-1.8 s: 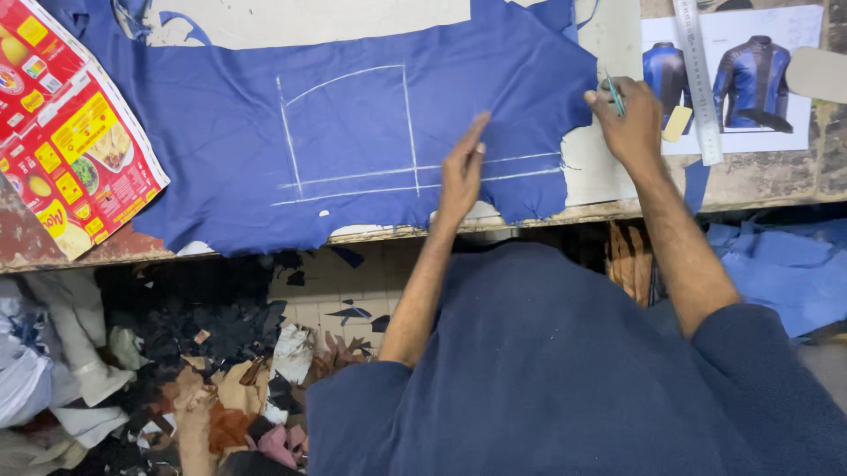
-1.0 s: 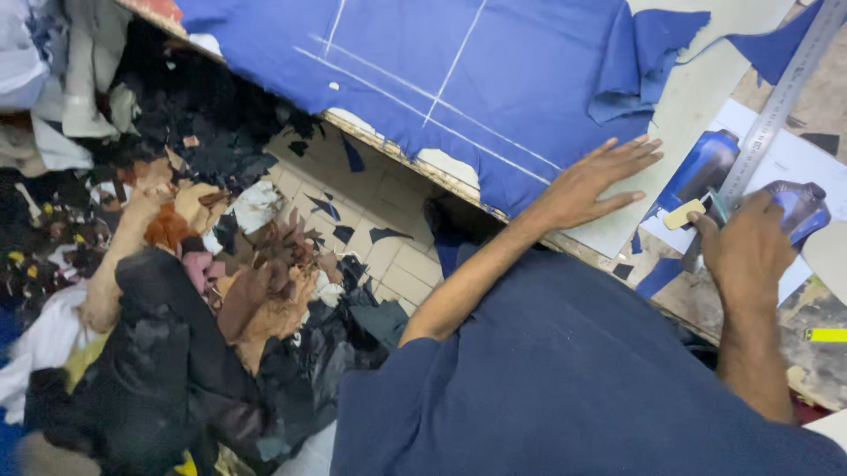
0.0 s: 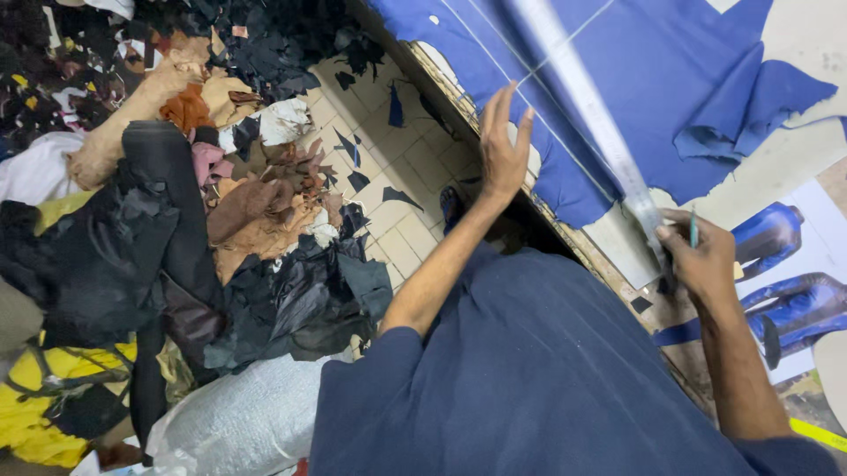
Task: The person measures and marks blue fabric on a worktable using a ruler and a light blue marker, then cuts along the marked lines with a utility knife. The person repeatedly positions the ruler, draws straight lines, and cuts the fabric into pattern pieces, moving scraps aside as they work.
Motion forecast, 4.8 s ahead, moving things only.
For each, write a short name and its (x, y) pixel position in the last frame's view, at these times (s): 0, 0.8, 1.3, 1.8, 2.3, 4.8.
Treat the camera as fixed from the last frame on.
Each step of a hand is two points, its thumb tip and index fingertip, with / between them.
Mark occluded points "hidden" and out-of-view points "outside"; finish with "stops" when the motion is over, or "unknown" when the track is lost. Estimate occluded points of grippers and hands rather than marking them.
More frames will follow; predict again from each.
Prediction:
teal utility knife: (693, 230) (690, 206) (671, 211) (662, 230) (664, 231) hidden
long steel ruler: (582, 99) (559, 118) (563, 123) (560, 119) (555, 109) (574, 130)
left hand: (532, 110)/(513, 83) (530, 52)/(486, 4) (522, 61)/(497, 30) (521, 61)/(494, 37) (525, 62)/(502, 18) (508, 38)/(518, 11)
right hand: (661, 231)/(665, 214) (662, 212)/(670, 197) (655, 217)/(668, 202) (652, 235)/(661, 212) (659, 238)/(666, 216) (685, 291)/(672, 248)

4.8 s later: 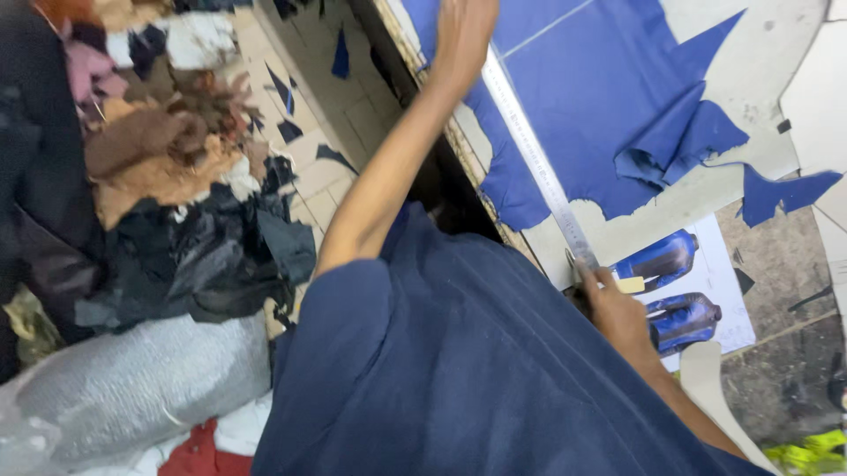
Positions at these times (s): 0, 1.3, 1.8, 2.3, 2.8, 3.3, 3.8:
teal utility knife: hidden hidden outside outside outside outside (612, 25)
long steel ruler: (520, 132) outside stops
large blue fabric sheet: (582, 93) outside outside outside outside outside outside
left hand: (474, 14)/outside (389, 13)/outside outside outside outside outside outside
right hand: (585, 302)/(582, 261) (764, 123)/(768, 129) outside outside outside outside (584, 10)/outside

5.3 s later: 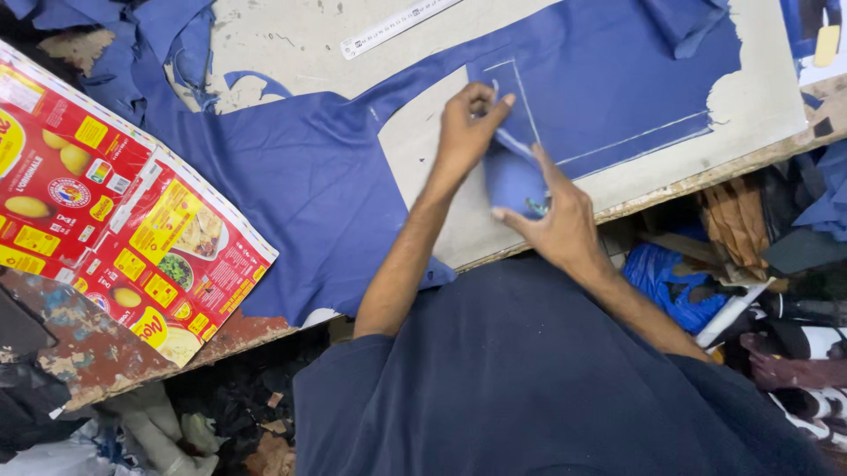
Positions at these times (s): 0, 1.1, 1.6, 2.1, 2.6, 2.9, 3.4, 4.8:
teal utility knife: (536, 208) (704, 1) (683, 122) (692, 129) (688, 127) (694, 123) (715, 124) (689, 170)
blue fabric panel with curved edge: (513, 165) (583, 89) (578, 99) (586, 97) (584, 97) (589, 95) (582, 100) (567, 108)
left hand: (511, 98)/(499, 103) (571, 147)/(521, 80) (576, 159)/(521, 88) (552, 136)/(507, 78) (558, 144)/(505, 70) (562, 150)/(516, 71) (566, 146)/(527, 63) (647, 133)/(642, 30)
right hand: (506, 209)/(537, 154) (690, 8)/outside (683, 131)/(658, 112) (677, 140)/(661, 122) (675, 140)/(660, 125) (677, 136)/(666, 115) (725, 135)/(716, 120) (681, 169)/(681, 150)

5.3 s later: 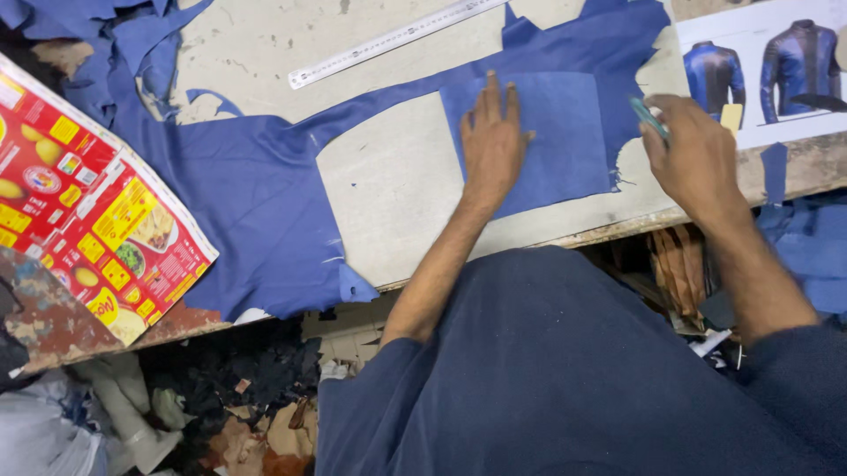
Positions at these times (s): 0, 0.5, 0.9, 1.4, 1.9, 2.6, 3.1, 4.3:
teal utility knife: (648, 118) (474, 68) (496, 71) (629, 84) (666, 69) (683, 137) stops
blue fabric panel with curved edge: (536, 139) (538, 148) (534, 154) (531, 146) (523, 130) (540, 108) (831, 264) (807, 249)
left hand: (539, 144)/(513, 83) (511, 162)/(474, 96) (509, 165)/(473, 99) (508, 165)/(471, 99) (503, 145)/(462, 85) (555, 144)/(540, 99) outside (535, 230)/(539, 214)
right hand: (633, 132)/(639, 112) (463, 82)/(454, 77) (470, 93)/(457, 85) (607, 86)/(595, 78) (634, 78)/(613, 66) (617, 174)/(634, 121) (794, 308)/(799, 279) (646, 103)/(664, 78)

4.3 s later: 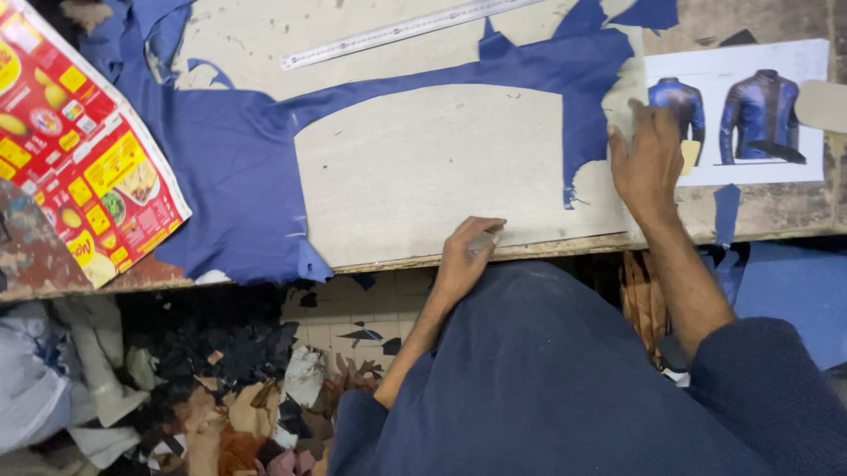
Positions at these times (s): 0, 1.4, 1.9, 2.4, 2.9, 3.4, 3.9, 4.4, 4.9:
teal utility knife: (643, 167) (643, 167) (656, 151) (397, 134) (441, 200) (398, 220) (456, 180) (566, 180) (555, 71)
large blue fabric sheet: (236, 185) (214, 161) (218, 169) (219, 170) (209, 182) (268, 183) (272, 82) outside (313, 92)
left hand: (495, 239)/(501, 224) (341, 128)/(326, 114) (340, 116)/(328, 111) (340, 115)/(330, 112) (290, 124)/(262, 109) (197, 139)/(172, 137) unknown
right hand: (616, 131)/(635, 109) (508, 236)/(524, 229) (674, 166)/(673, 162) (410, 162)/(410, 128) (456, 217)/(452, 195) (420, 228)/(415, 210) (471, 187)/(468, 170) (563, 176)/(569, 177) (542, 75)/(561, 83)

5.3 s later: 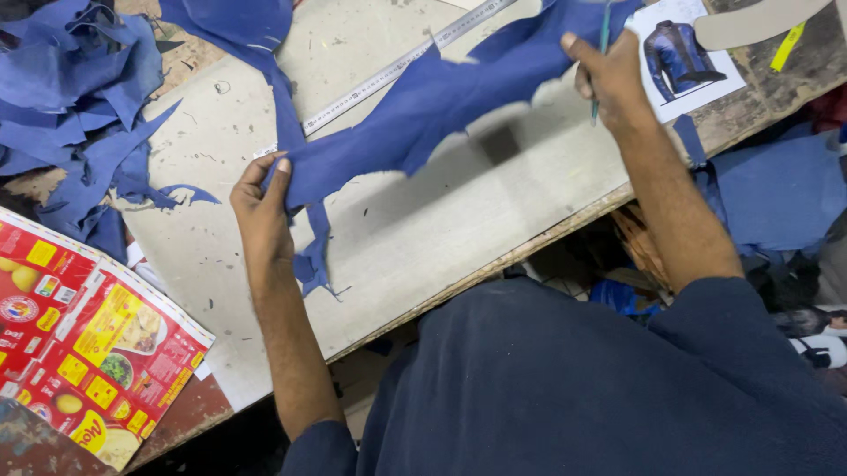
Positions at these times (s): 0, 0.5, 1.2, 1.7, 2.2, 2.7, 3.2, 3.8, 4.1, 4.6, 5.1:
teal utility knife: (602, 46) (550, 161) (606, 114) (534, 168) (561, 151) (535, 191) (537, 187) (569, 165) (561, 167) (546, 172) (478, 173)
jagged blue fabric offcut: (430, 106) (448, 195) (443, 203) (443, 207) (450, 199) (435, 202) (429, 210) (440, 205) (441, 206) (454, 200) (448, 205)
left hand: (291, 170)/(293, 167) (386, 211)/(355, 187) (528, 206)/(482, 174) (402, 232)/(368, 205) (431, 238)/(418, 209) (460, 211)/(459, 182) (481, 204)/(499, 178) (570, 237)/(563, 201) (535, 158)/(530, 154) (467, 212)/(444, 166) (455, 221)/(407, 163)
right hand: (564, 46)/(573, 52) (539, 174)/(560, 183) (598, 127)/(602, 122) (534, 170)/(532, 162) (560, 154)/(560, 149) (501, 212)/(501, 213) (505, 221)/(500, 218) (571, 169)/(573, 159) (550, 170)/(550, 159) (529, 175)/(527, 178) (442, 203)/(437, 200)

